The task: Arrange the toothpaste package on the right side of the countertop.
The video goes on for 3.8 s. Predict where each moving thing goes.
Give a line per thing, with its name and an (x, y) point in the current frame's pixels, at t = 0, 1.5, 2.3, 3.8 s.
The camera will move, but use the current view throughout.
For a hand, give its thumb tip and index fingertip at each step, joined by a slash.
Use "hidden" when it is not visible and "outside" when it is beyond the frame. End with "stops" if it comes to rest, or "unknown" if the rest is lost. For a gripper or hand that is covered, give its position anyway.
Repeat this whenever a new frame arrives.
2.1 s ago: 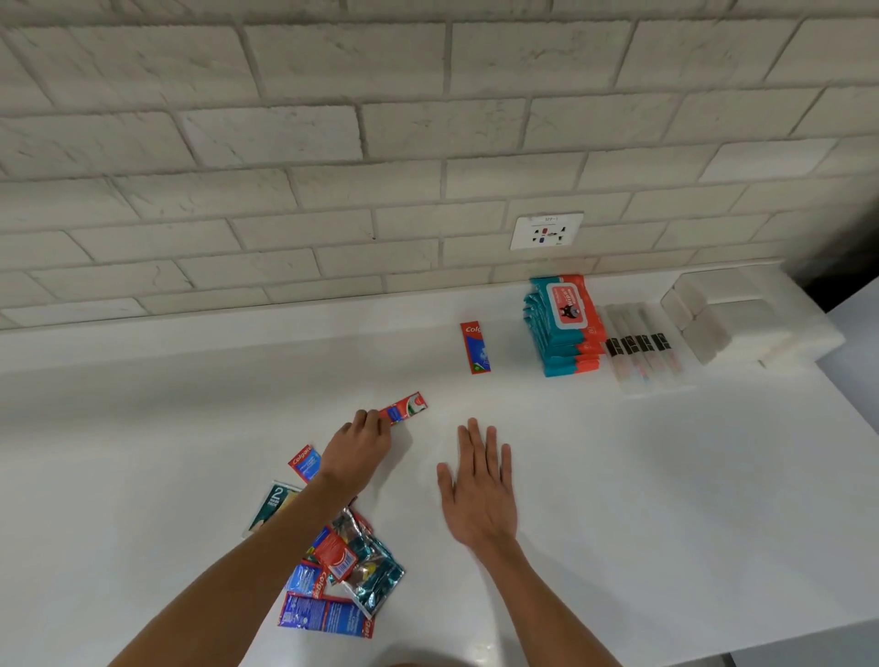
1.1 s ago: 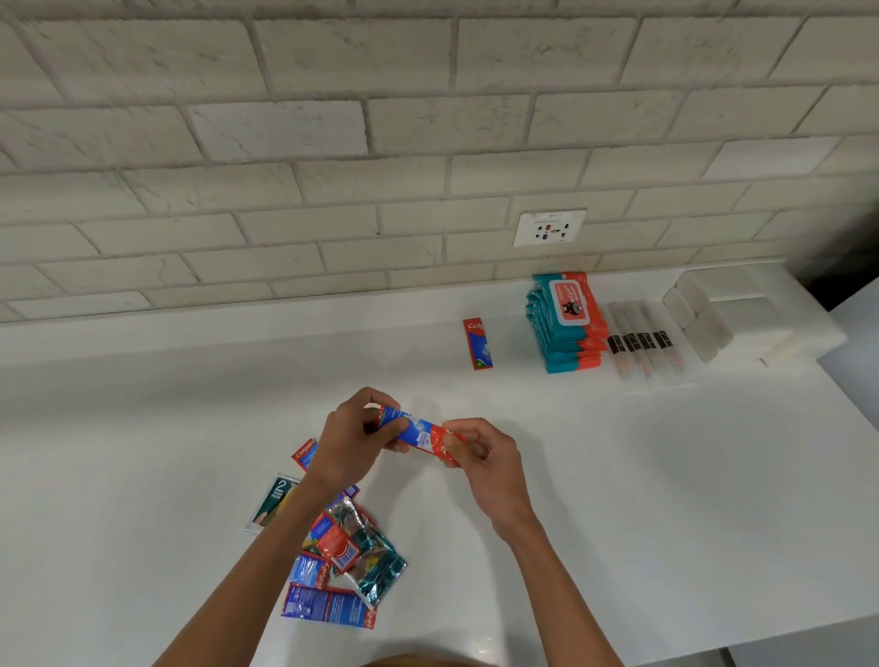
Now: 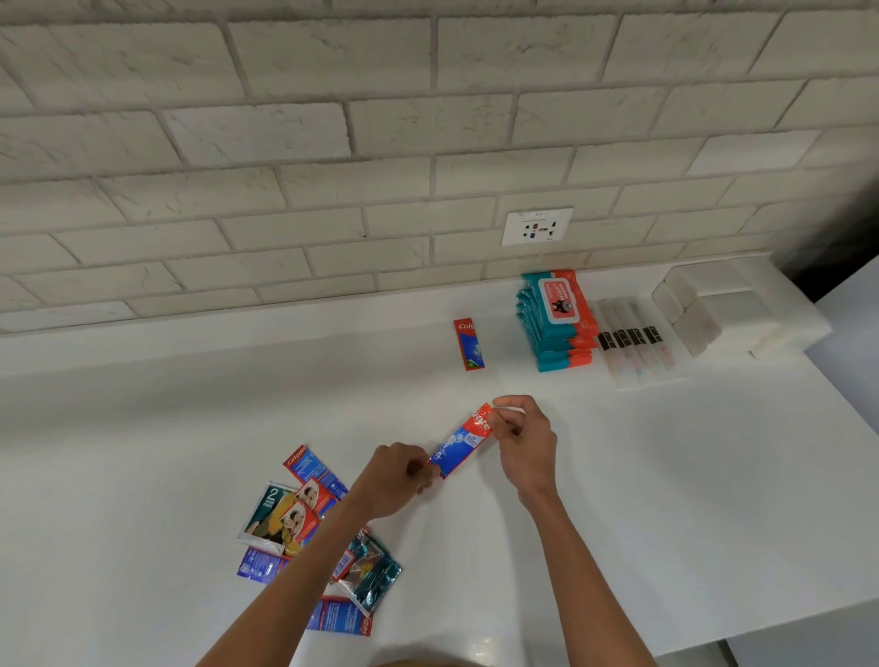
red and blue toothpaste sachet: (461, 441) (510, 381) (494, 337) (498, 336)
left hand: (431, 470)/(427, 483) (470, 429)/(473, 400) (479, 392)/(474, 358) (483, 388)/(482, 357)
right hand: (495, 416)/(499, 407) (490, 444)/(515, 407) (479, 392)/(498, 354) (486, 390)/(505, 353)

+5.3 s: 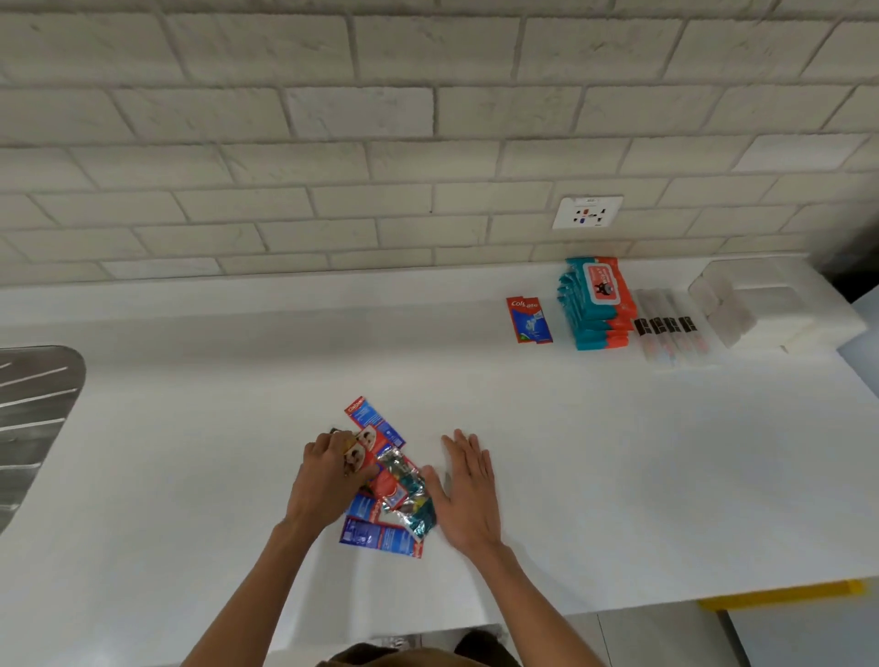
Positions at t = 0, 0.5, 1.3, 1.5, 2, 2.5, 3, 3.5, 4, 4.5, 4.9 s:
red and blue toothpaste sachet: (378, 479) (374, 482) (428, 420) (452, 408) (512, 365) (520, 315) stops
left hand: (373, 468)/(351, 440) (358, 448)/(350, 448) (429, 449)/(428, 446) (453, 439)/(452, 432) (508, 395)/(506, 387) (514, 338)/(513, 334) (517, 334)/(515, 334) (524, 331)/(507, 328) (510, 330)/(502, 330) (384, 394)/(380, 385) (371, 426)/(356, 401)
right hand: (430, 468)/(447, 436) (375, 503)/(392, 481) (436, 454)/(447, 454) (468, 441)/(471, 440) (526, 396)/(531, 391) (560, 394)/(557, 371) (559, 395)/(556, 373) (558, 395)/(556, 373) (558, 396)/(557, 372) (524, 435)/(538, 403) (493, 464)/(510, 429)

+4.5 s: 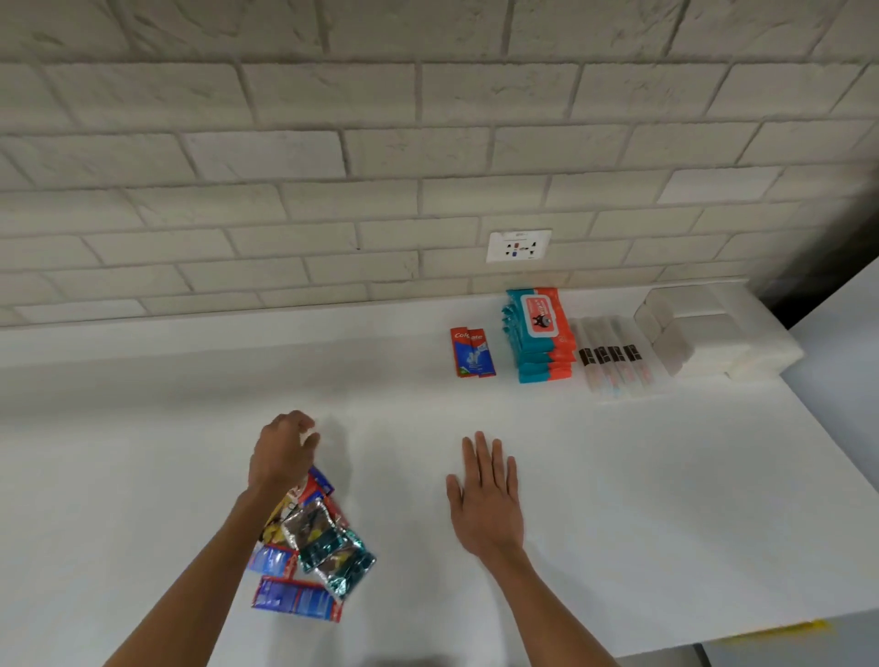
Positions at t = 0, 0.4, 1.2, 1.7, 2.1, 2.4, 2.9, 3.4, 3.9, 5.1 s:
red and blue toothpaste sachet: (317, 480) (304, 465) (327, 447) (378, 424) (439, 401) (469, 374) (485, 354) stops
left hand: (312, 438)/(309, 428) (299, 473)/(285, 445) (317, 422)/(320, 425) (377, 412)/(372, 401) (427, 373)/(415, 353) (473, 394)/(462, 386) (478, 380)/(474, 370) (471, 387)/(465, 359) (465, 392)/(469, 363) (396, 428)/(402, 418)
right hand: (457, 477)/(473, 442) (422, 510)/(443, 471) (399, 493)/(390, 489) (394, 447)/(383, 438) (452, 422)/(455, 415) (482, 403)/(487, 394) (493, 377)/(494, 369) (493, 366)/(494, 358) (479, 372)/(488, 359) (443, 426)/(445, 419)

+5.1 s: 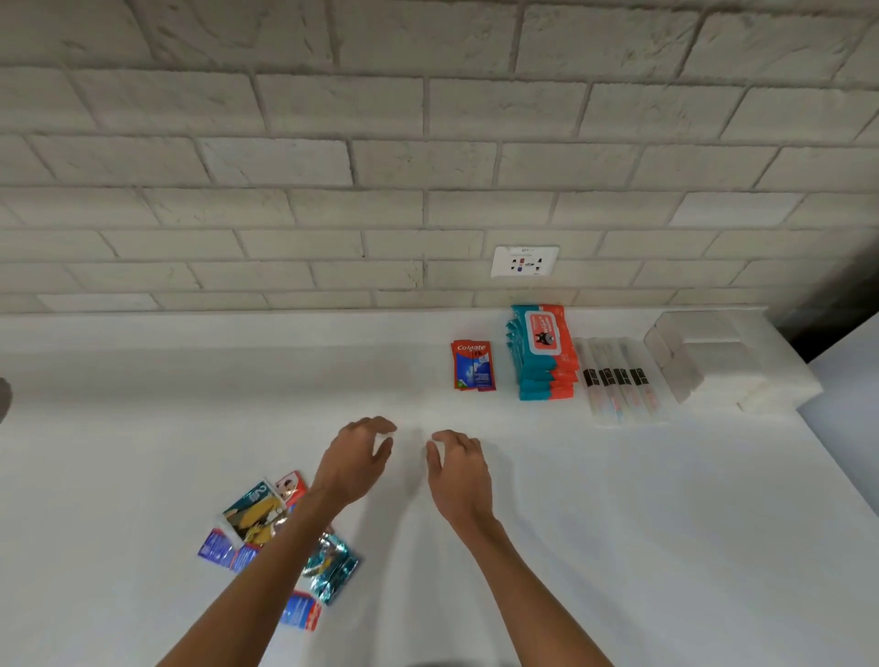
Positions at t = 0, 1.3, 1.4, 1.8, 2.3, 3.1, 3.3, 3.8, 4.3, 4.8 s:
red and blue toothpaste sachet: (294, 490) (301, 497) (303, 487) (300, 474) (376, 445) (460, 387) (455, 373) (462, 366) stops
left hand: (386, 440)/(393, 429) (286, 475)/(286, 478) (286, 466)/(286, 468) (306, 454)/(298, 456) (364, 407)/(367, 411) (452, 405)/(449, 397) (443, 388)/(448, 379) (455, 370)/(450, 371) (452, 370)/(448, 373) (463, 366)/(453, 367)
right hand: (433, 440)/(437, 434) (312, 581)/(315, 541) (317, 576)/(318, 538) (370, 494)/(351, 488) (387, 463)/(383, 452) (476, 412)/(475, 409) (491, 438)/(493, 422) (493, 448)/(493, 421) stops

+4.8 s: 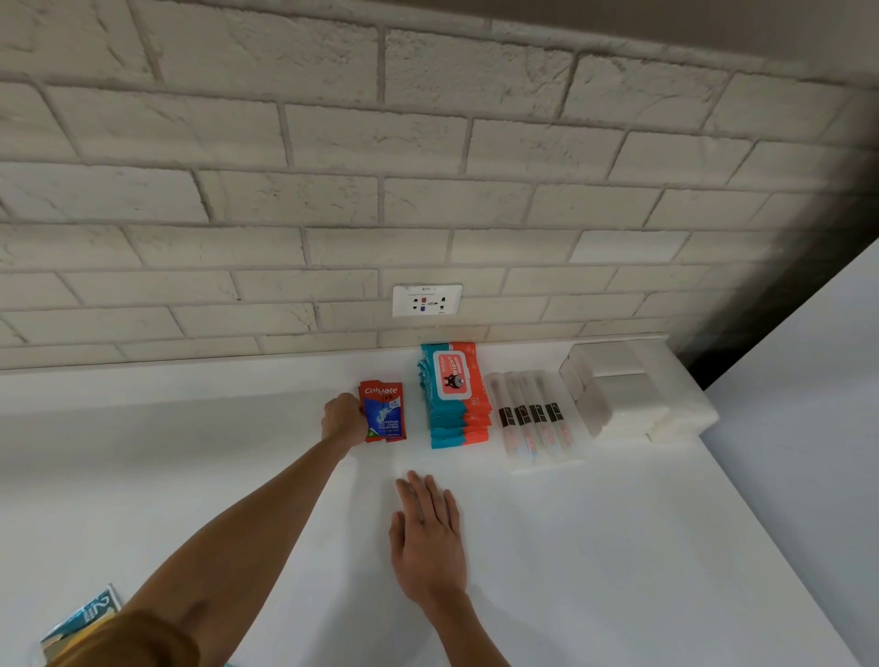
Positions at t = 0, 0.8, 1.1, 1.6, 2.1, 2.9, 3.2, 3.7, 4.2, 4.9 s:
red and blue toothpaste sachet: outside outside outside outside outside (231, 619) (300, 521) (364, 445) (388, 412) (391, 408)
left hand: (370, 412)/(359, 414) (280, 521)/(288, 514) (181, 604)/(194, 593) outside outside (208, 646)/(206, 645) (272, 564)/(283, 558) (352, 468)/(355, 466) (368, 434)/(368, 427) (372, 447)/(376, 421)
right hand: (397, 512)/(399, 479) (364, 559)/(382, 514) (299, 625)/(325, 569) outside outside (242, 564)/(262, 553) (306, 544)/(319, 541) (371, 474)/(382, 459) (402, 433)/(403, 420) (387, 430)/(395, 415)

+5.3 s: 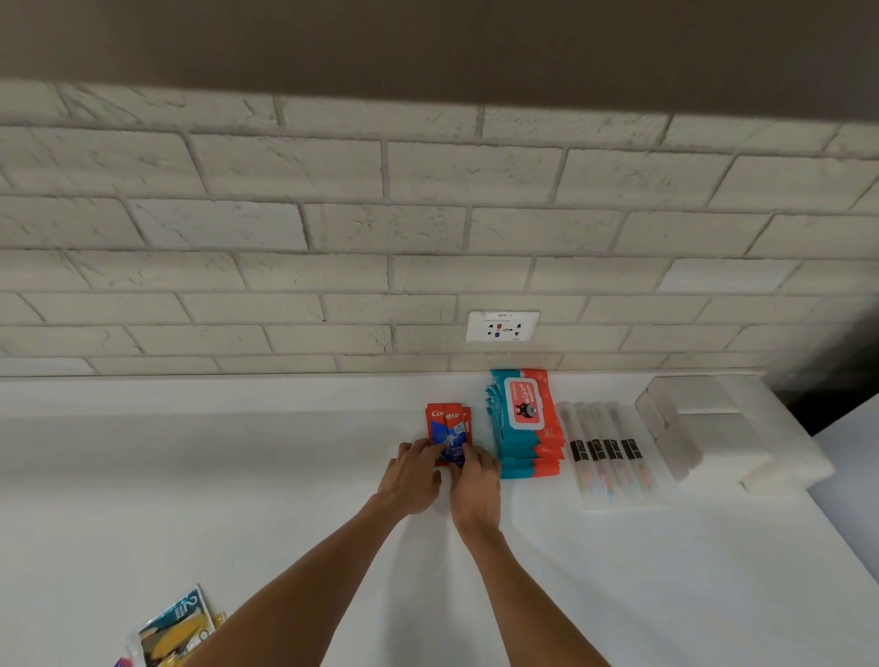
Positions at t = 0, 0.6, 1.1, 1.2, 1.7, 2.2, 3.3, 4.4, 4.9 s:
red and blue toothpaste sachet: outside outside outside outside outside outside (309, 604) (452, 437) (455, 437)
left hand: (438, 472)/(443, 446) (416, 472)/(421, 444) (273, 582)/(291, 576) (233, 614)/(250, 605) outside outside (291, 633)/(291, 625) (448, 476)/(448, 455) (450, 462)/(456, 452)
right hand: (453, 463)/(464, 444) (433, 477)/(452, 457) (344, 585)/(351, 563) (311, 618)/(319, 593) outside outside (328, 601)/(348, 555) (469, 464)/(466, 450) (471, 454)/(467, 444)

